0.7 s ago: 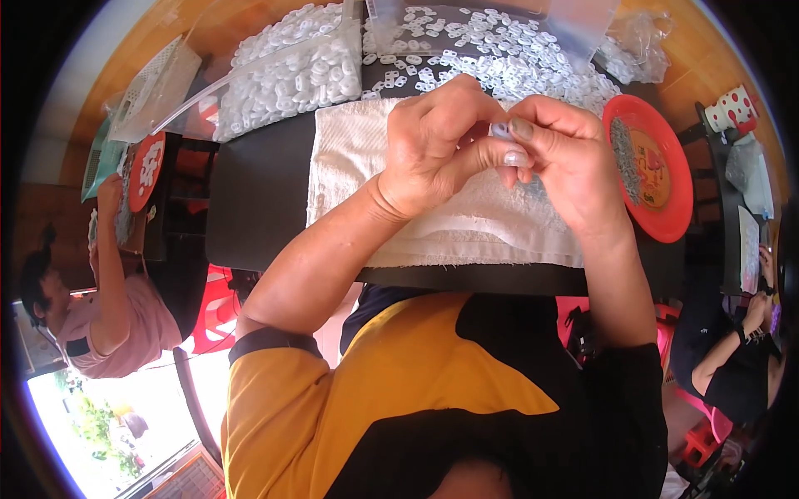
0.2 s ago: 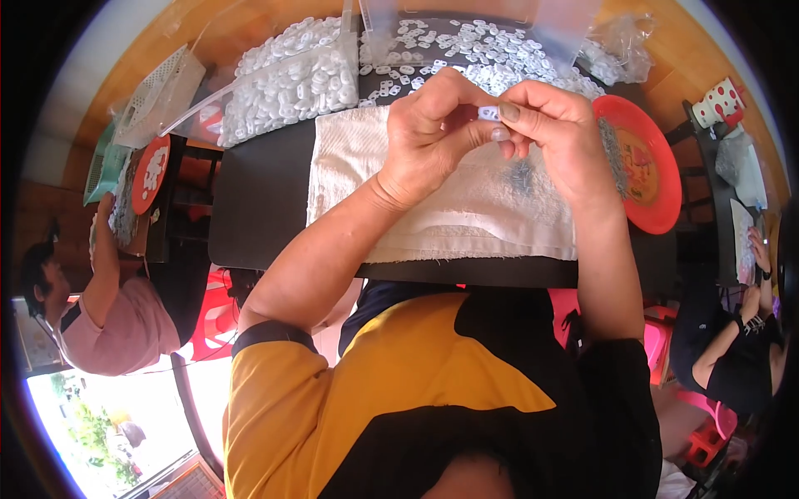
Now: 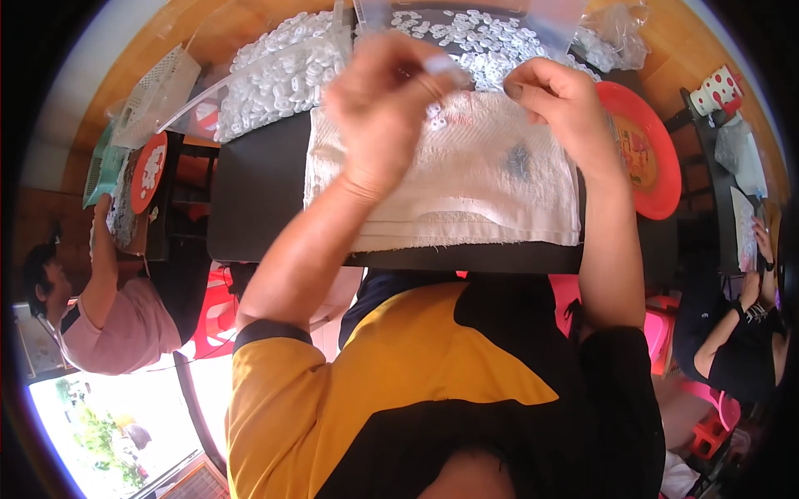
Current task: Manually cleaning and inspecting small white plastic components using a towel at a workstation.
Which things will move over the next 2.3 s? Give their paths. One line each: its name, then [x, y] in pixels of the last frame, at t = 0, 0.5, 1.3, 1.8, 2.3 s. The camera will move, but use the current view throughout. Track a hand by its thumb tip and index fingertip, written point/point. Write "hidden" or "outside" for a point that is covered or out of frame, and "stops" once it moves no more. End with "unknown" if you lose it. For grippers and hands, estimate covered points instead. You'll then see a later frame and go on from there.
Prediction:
small white plastic component: [437, 64] [295, 34] hidden hidden hidden
tiny metal spring clip: hidden hidden [495, 108] [491, 81] [493, 79]
left hand: [449, 70]/[433, 60] [344, 16]/[341, 2] [485, 104]/[489, 115] [477, 71]/[481, 85] [438, 107]/[429, 96]
right hand: [516, 89]/[512, 97] [536, 124]/[531, 118] [514, 109]/[511, 100] [507, 81]/[498, 73] [502, 82]/[498, 80]

